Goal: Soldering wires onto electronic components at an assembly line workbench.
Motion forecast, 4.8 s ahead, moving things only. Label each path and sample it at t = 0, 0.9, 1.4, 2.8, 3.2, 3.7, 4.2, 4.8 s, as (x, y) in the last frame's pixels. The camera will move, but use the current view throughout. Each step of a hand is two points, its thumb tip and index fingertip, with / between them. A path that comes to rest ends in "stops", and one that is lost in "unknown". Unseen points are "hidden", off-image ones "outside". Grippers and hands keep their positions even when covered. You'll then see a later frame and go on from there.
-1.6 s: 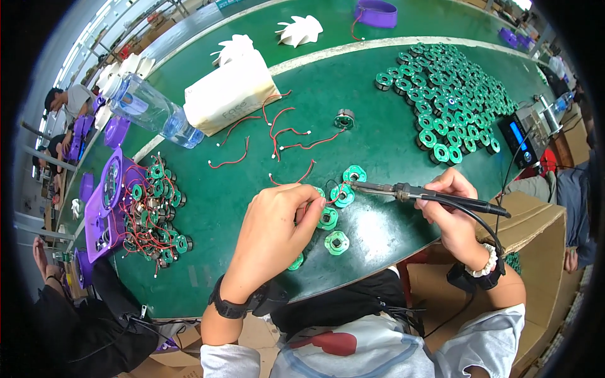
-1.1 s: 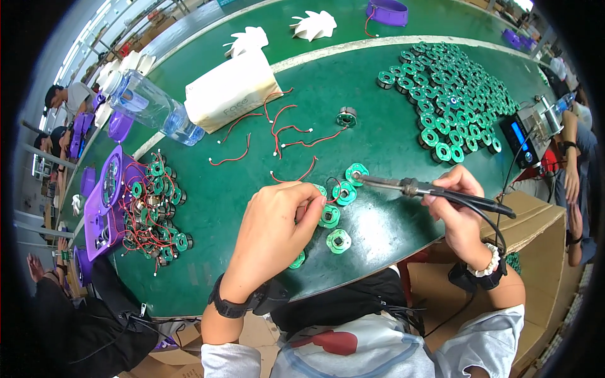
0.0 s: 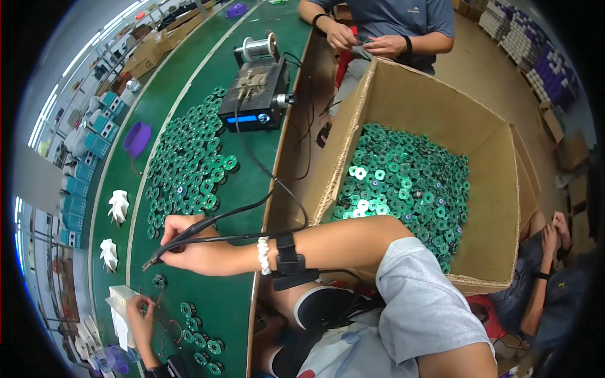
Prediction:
soldering iron: (180, 240) (188, 225) (183, 261) (195, 260) (195, 262) (195, 264) (186, 242) (192, 230)
green circuit board stator: (159, 281) (166, 296) (170, 305) (184, 291) stops
red and black wire: hidden (160, 307) (166, 317) (174, 303) (173, 303) (173, 303) (155, 309) (154, 322)
red and black wire: (181, 332) (181, 332) (181, 332) (181, 332) (181, 332) (181, 332) (181, 332) (168, 328)
left hand: (150, 305)/(148, 304) (156, 309)/(155, 309) (161, 323)/(161, 323) (168, 310)/(167, 308) (167, 310)/(165, 309) (166, 310)/(164, 309) (152, 320)/(147, 316) (183, 340)/(177, 336)
right hand: (163, 253)/(173, 246) (176, 236)/(179, 229) (185, 263)/(185, 256) (195, 259)/(194, 254) (196, 262)/(193, 255) (196, 264)/(195, 257) (188, 239)/(189, 235) (192, 229)/(194, 223)

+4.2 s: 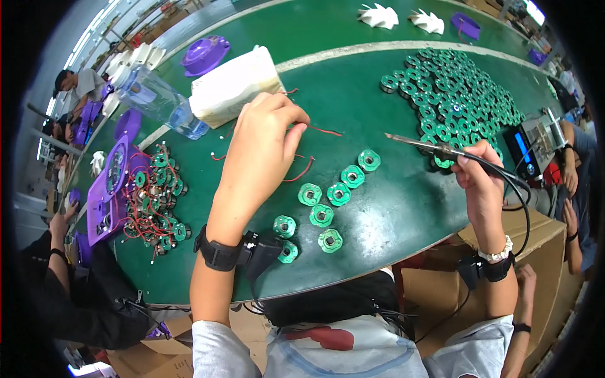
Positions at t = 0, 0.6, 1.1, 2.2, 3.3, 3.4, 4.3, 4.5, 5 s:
soldering iron: (454, 153) (461, 153) (465, 148) (483, 141) (456, 154) (456, 154) (469, 143) (473, 146) (460, 162)
red and black wire: (314, 128) (288, 131) (288, 131) hidden hidden hidden hidden hidden hidden
red and black wire: (301, 176) (287, 155) hidden hidden hidden hidden hidden hidden hidden
green circuit board stator: hidden hidden hidden hidden hidden hidden (218, 233) (302, 214) (306, 214)
green circuit board stator: hidden hidden hidden hidden hidden hidden (236, 203) (304, 189) (299, 173)
green circuit board stator: hidden hidden hidden hidden hidden hidden (214, 218) (288, 205) (292, 212)
red and black wire: hidden hidden hidden hidden hidden hidden hidden (287, 157) (274, 153)
left hand: (297, 130)/(300, 121) (282, 181)/(282, 171) (298, 276)/(258, 198) (412, 184)/(361, 111) (155, 203)/(147, 194) (153, 201)/(147, 193) (207, 175)/(206, 170) (288, 181)/(282, 174) (230, 167)/(199, 140)
right hand: (462, 157)/(468, 157) (463, 153)/(471, 155) (470, 150)/(476, 152) (495, 147)/(496, 149) (471, 156)/(474, 155) (471, 156)/(474, 156) (485, 149)/(487, 148) (485, 150)/(486, 150) (470, 163)/(476, 164)

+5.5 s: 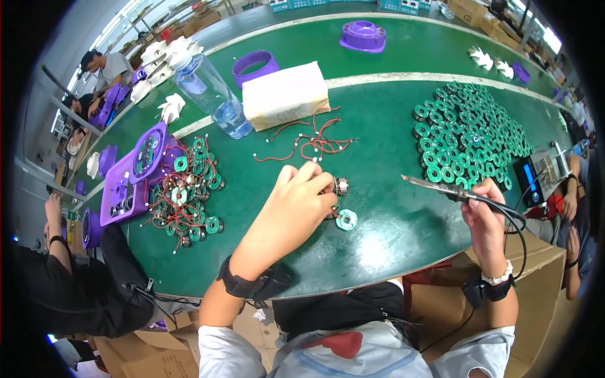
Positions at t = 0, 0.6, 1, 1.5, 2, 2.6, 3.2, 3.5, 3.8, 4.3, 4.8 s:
soldering iron: (465, 195) (478, 189) (478, 181) (481, 180) (483, 180) (479, 175) (476, 182) (460, 199) (449, 209) (442, 212) (442, 211)
green circuit board stator: (346, 219) (349, 222) (357, 219) (362, 222) (375, 215) (367, 209) (361, 203) (361, 201) (364, 202) stops
red and black wire: hidden hidden hidden hidden hidden hidden hidden (343, 213) (357, 213) (365, 217) (362, 215)
left hand: (326, 212)/(331, 204) (334, 228)/(337, 222) (345, 227)/(344, 222) (354, 220)/(353, 219) (371, 230)/(388, 204) (368, 238)/(367, 234) (358, 208)/(354, 205) (347, 216)/(347, 207) (354, 220)/(351, 218) (360, 226)/(357, 225) (359, 222)/(355, 222)
right hand: (472, 198)/(479, 194) (482, 189)/(486, 189) (486, 184)/(489, 184) (489, 182)/(491, 182) (491, 183)/(493, 184) (493, 182)/(493, 182) (488, 188)/(490, 183) (466, 200)/(474, 198) (452, 210)/(460, 206) (443, 214)/(451, 209) (442, 215)/(452, 209)

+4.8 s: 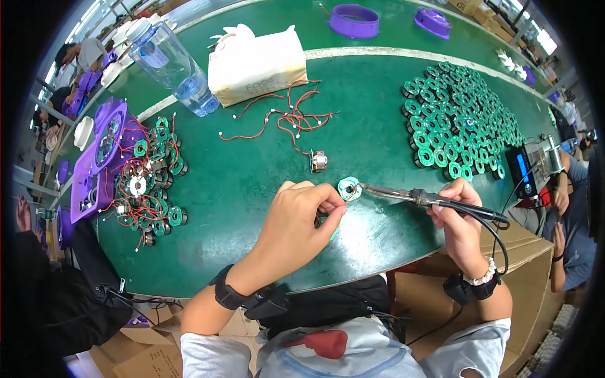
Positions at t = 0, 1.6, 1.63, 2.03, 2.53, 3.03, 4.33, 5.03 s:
soldering iron: (435, 199) (468, 174) (468, 174) (468, 176) (461, 177) (446, 193) (433, 215) (432, 216)
green circuit board stator: (349, 188) (378, 183) stops
green circuit board stator: (319, 161) (319, 161) (319, 161) (322, 171) (336, 202) (357, 201) (365, 199) (365, 199)
red and black wire: (343, 201) hidden hidden (259, 149) stops
red and black wire: (291, 137) hidden hidden (308, 166) (320, 191) (339, 202) (336, 213) (337, 213)
left hand: (340, 210)/(335, 210) (279, 154)/(288, 133) (293, 167)/(308, 147) (310, 163)/(307, 157) (329, 191)/(321, 188) (335, 205)/(331, 205) (336, 215)/(326, 221) (336, 218)/(327, 219)
right hand: (435, 203)/(447, 198) (476, 178)/(482, 179) (475, 178)/(482, 179) (475, 177)/(481, 180) (471, 180)/(476, 181) (453, 195)/(463, 192) (433, 220)/(449, 213) (431, 223)/(447, 214)

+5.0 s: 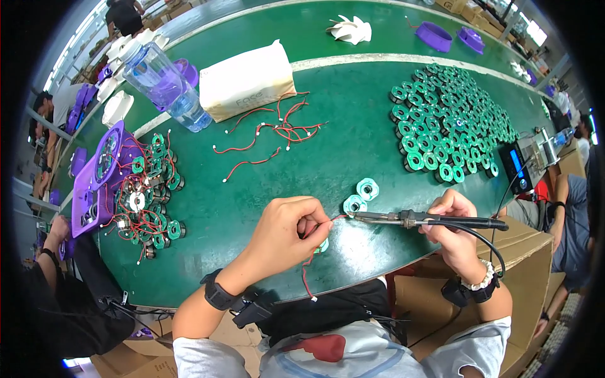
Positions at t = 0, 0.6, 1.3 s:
soldering iron: (423, 219) (449, 192) (459, 180)
green circuit board stator: (320, 244) (320, 244) (332, 223)
red and black wire: (304, 272) (304, 272) (314, 231)
left hand: (327, 226)/(319, 228) (242, 157)/(231, 145) (341, 222)/(333, 225)
right hand: (423, 226)/(439, 216) (454, 191)/(465, 190) (462, 179)/(469, 181)

